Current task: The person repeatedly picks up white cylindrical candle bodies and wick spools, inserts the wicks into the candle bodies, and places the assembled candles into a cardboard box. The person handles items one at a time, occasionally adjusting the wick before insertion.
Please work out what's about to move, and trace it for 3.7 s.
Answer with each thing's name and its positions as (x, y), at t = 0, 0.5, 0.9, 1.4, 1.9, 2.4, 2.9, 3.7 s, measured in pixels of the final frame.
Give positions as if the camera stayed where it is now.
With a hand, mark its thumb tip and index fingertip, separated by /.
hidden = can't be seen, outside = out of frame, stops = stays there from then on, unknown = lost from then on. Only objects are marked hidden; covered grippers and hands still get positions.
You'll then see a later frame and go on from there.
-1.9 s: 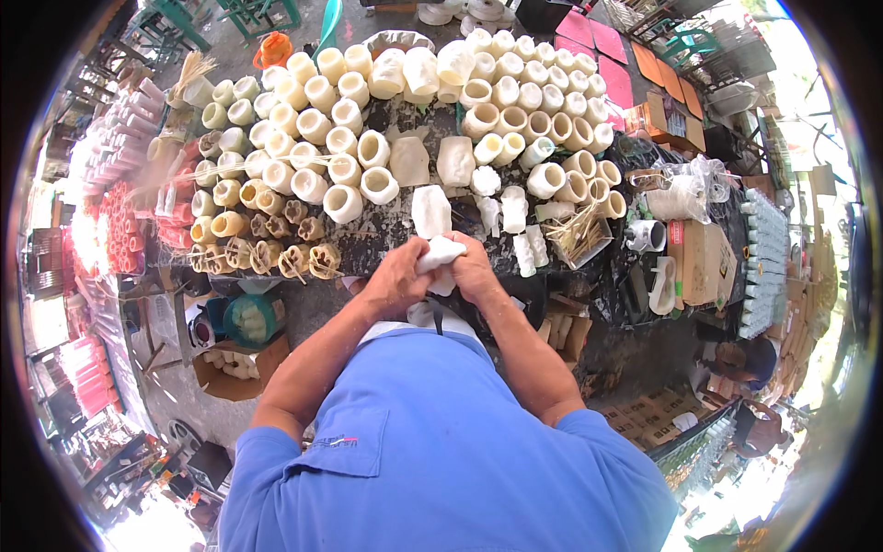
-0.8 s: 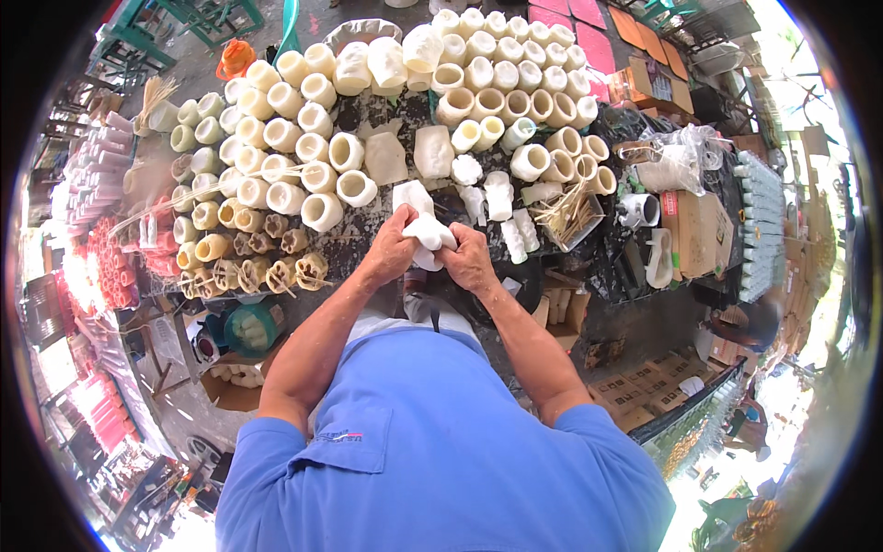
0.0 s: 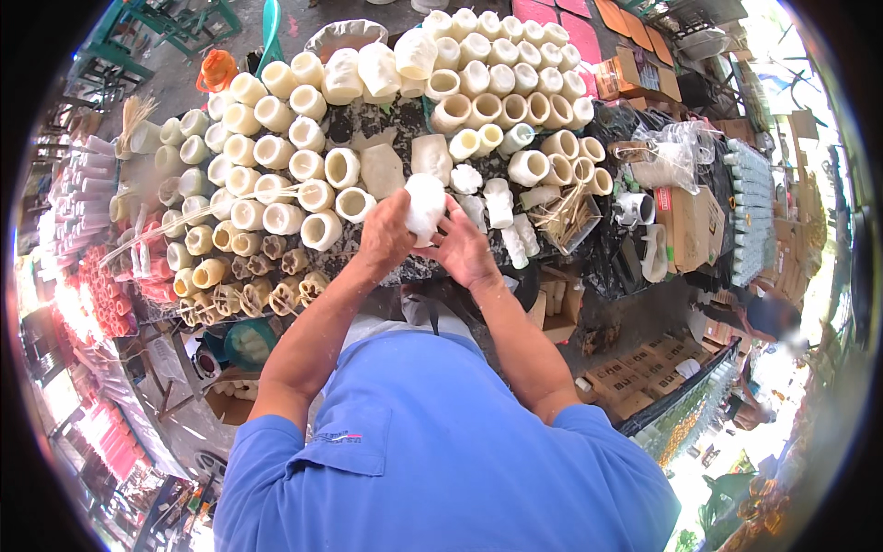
white flexible candle mold: (424, 207) (385, 123) (352, 124) stops
white flexible candle mold: (413, 218) (413, 218) (413, 218) (413, 218) (413, 218) (413, 218) (416, 213) (391, 263)
left hand: (412, 226)/(407, 205) (402, 261)/(401, 246) (392, 279)/(389, 267) (402, 283)/(399, 272) (417, 298)/(414, 286) (425, 281)/(412, 255) (409, 239)/(409, 217) (378, 278)/(383, 243)
right hand: (458, 212)/(435, 193) (378, 130)/(397, 110) (357, 128)/(373, 117) (524, 202)/(527, 207) (524, 204)/(523, 195) (530, 250)/(545, 236) (507, 257)/(523, 241) (382, 174)/(401, 155)

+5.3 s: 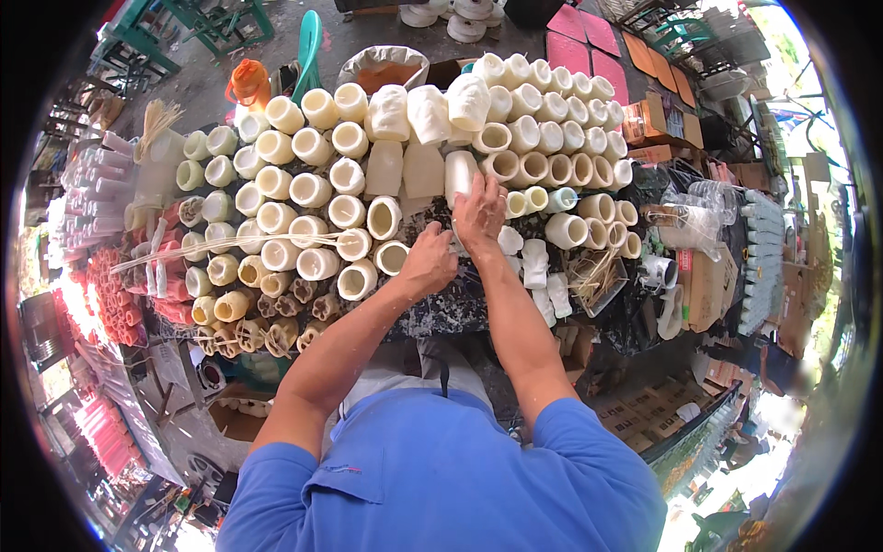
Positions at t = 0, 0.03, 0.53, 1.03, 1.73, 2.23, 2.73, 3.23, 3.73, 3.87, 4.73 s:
white flexible candle mold: hidden hidden hidden (476, 219) (425, 195) stops
cream hollow cylindrical mold: (392, 258) (392, 258) (392, 258) (392, 258) (392, 258) (407, 258) (437, 247) (405, 147) (404, 165) stops
cream hollow cylindrical mold: (357, 279) (357, 279) (357, 279) (357, 279) (357, 279) (357, 279) (357, 279) (357, 279) (357, 279) (364, 270) (449, 162)
large white sculpted candle: (534, 262) (534, 262) (534, 262) (534, 262) (534, 262) (554, 250) (484, 324) (478, 336) (475, 332) (472, 331) (487, 350)
left hand: (451, 254)/(449, 226) (452, 254)/(450, 228) (471, 232)/(452, 226) (463, 229)/(449, 219) (397, 168)/(387, 157) (416, 227)/(412, 209) (420, 249)/(414, 248) (384, 132)/(374, 129) (372, 215)/(357, 205) (378, 284)/(359, 275) (445, 145)/(444, 136)
right hand: (458, 185)/(476, 169) (461, 190)/(476, 175) (462, 204)/(474, 189) (465, 254)/(480, 240) (517, 280)/(538, 262) (551, 265)/(570, 252) (501, 303)/(481, 306) (495, 317)/(479, 318) (492, 315)/(478, 315) (488, 313)/(474, 314) (503, 332)/(490, 331)

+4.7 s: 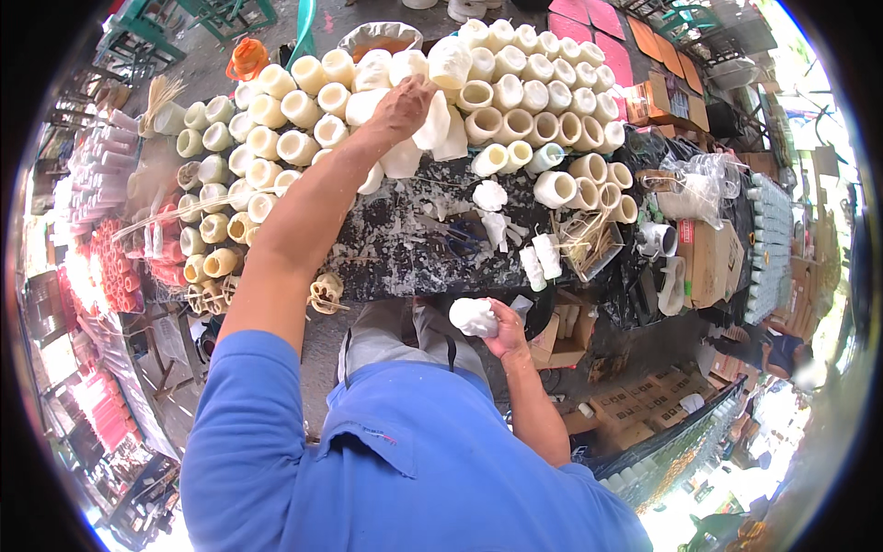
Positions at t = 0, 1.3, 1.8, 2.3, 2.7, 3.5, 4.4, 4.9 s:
large white sculpted candle: (473, 317) (274, 393) (259, 377) stops
slim cream candle mold: hidden hidden hidden (266, 321) (266, 321) (258, 327) (257, 325) (245, 339)
left hand: (427, 106)/(427, 99) (283, 389)/(267, 380) (267, 383)/(257, 380) (264, 376)/(258, 379) (274, 334)/(272, 342) (282, 316)/(289, 328) (261, 335)/(272, 330) (253, 346)/(257, 334)
right hand: (491, 300)/(477, 299) (327, 340)/(326, 339) (327, 348)/(337, 342) (279, 342)/(276, 333) (274, 322)/(267, 310) (266, 329)/(258, 317) (254, 320)/(266, 322) (247, 342)/(253, 338)

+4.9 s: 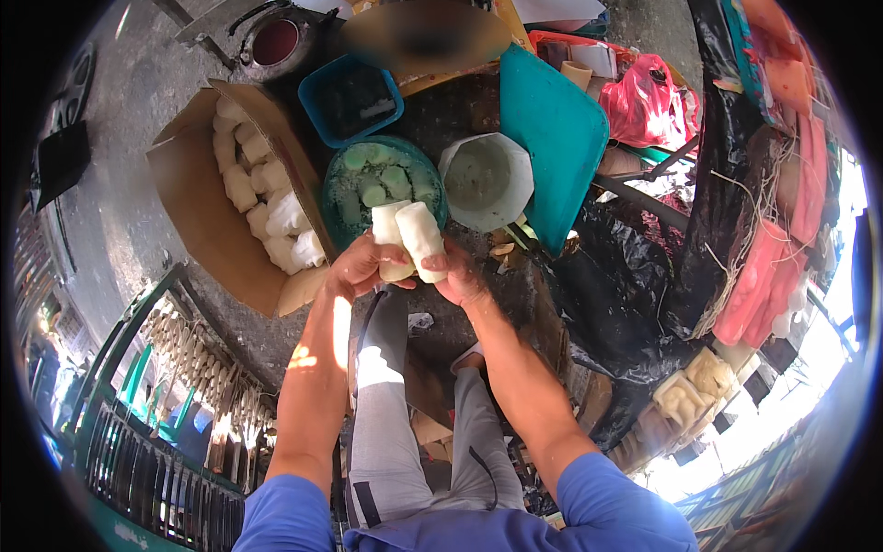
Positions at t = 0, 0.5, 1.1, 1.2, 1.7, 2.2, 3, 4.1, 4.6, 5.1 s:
slim cream candle mold: (390, 237) (388, 237) (363, 261) (351, 264) (488, 470) (613, 450) (629, 457) stops
slim cream candle mold: (397, 268) hidden hidden hidden (563, 497) (620, 470) (629, 451) stops
slim cream candle mold: (422, 240) (417, 229) (437, 279) (448, 307) (551, 482) (607, 456) (609, 451) (607, 448) (608, 454) (593, 461)
left hand: (404, 256)/(413, 230) (398, 247)/(398, 244) (371, 278)/(361, 278) (355, 286)/(348, 284) (472, 498)/(455, 473) (603, 463)/(594, 450) (611, 471)/(622, 454) (391, 448)/(375, 422) (577, 497)/(590, 474) (590, 471)/(599, 451)
right hand: (426, 261)/(407, 230) (413, 242)/(411, 229) (426, 298)/(423, 287) (440, 331)/(434, 317) (549, 503)/(545, 481) (607, 471)/(602, 457) (607, 462)/(610, 457) (578, 465)/(596, 457) (595, 462)/(627, 447) (599, 470)/(593, 461)

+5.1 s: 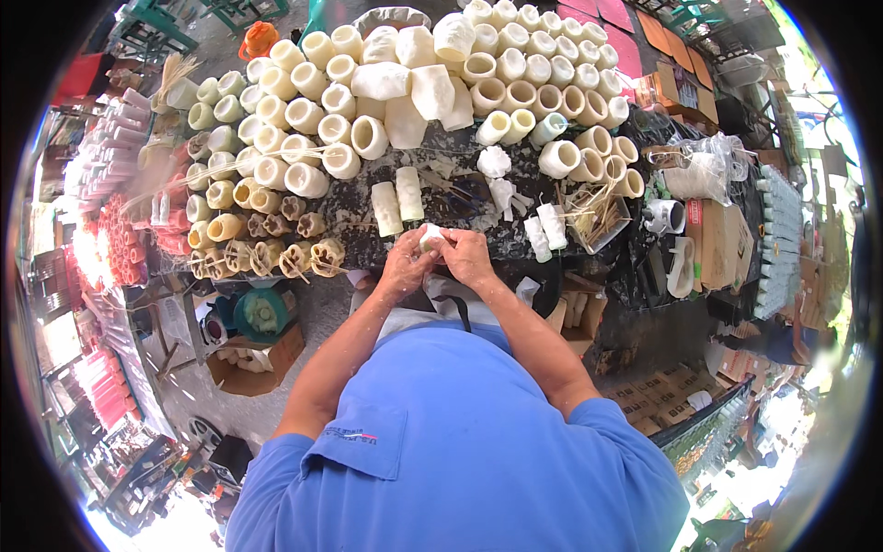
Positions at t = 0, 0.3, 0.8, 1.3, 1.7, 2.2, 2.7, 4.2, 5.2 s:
slim cream candle mold: (432, 239) (431, 236) (436, 238) (438, 241) (445, 214) (448, 236) (447, 224) (460, 239) (432, 211)
small white sculpted candle: hidden hidden hidden hidden (451, 241) (450, 254) (444, 195) (392, 167) (468, 266)
left hand: (435, 249)/(425, 226) (424, 240)/(424, 230) (413, 234)/(412, 243) (422, 252)/(415, 220) (445, 261)/(427, 208) (448, 269)/(431, 243) (441, 246)/(433, 216) (383, 160)/(397, 164) (454, 283)/(452, 258)
right hand: (432, 239)/(437, 237) (440, 229)/(441, 232) (452, 228)/(457, 235) (456, 229)/(454, 240) (452, 247)/(461, 195) (446, 270)/(463, 231) (442, 247)/(457, 209) (465, 244)/(463, 218) (587, 245)/(587, 244)

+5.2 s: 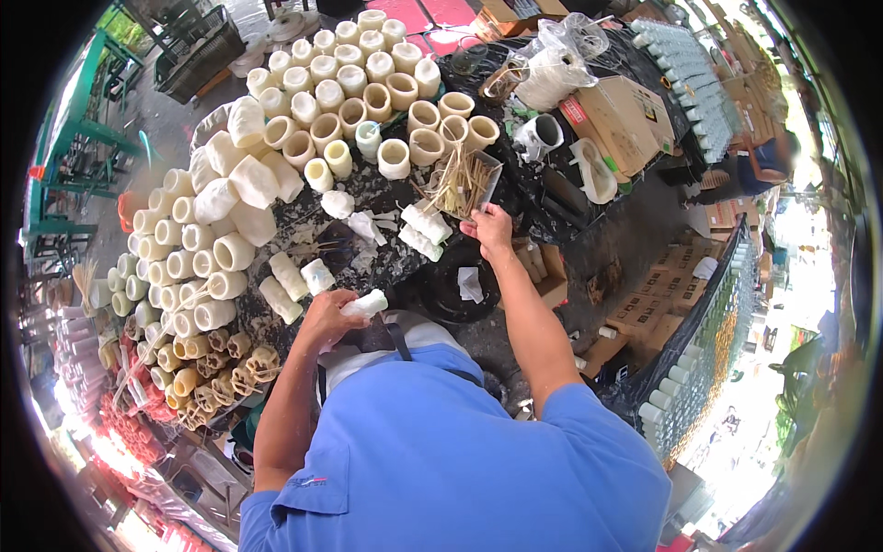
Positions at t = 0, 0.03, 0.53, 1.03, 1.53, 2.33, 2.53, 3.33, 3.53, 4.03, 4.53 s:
small white sculpted candle: (364, 305) (365, 305) (362, 299) (361, 283) (405, 268) (463, 198) stops
clear tray of wooden sticks: (464, 182) (463, 182) (495, 181) (494, 172) stops
left hand: (365, 325)/(356, 303) (364, 325)/(355, 302) (361, 316)/(353, 296) (360, 298)/(354, 282) (412, 272)/(408, 264) (436, 226)/(412, 204) (417, 252)/(399, 225) (319, 297)/(309, 280) (315, 288)/(314, 267) (337, 301)/(322, 280) (310, 280)/(312, 264)
right hand: (480, 209)/(483, 206) (483, 208)/(484, 205) (526, 197)/(528, 192) (435, 278)/(440, 268) (416, 288)/(415, 250) (462, 227)/(472, 212) (443, 236)/(451, 216) (325, 286)/(316, 255) (329, 283)/(314, 266) (342, 283)/(338, 265) (335, 262)/(323, 252)

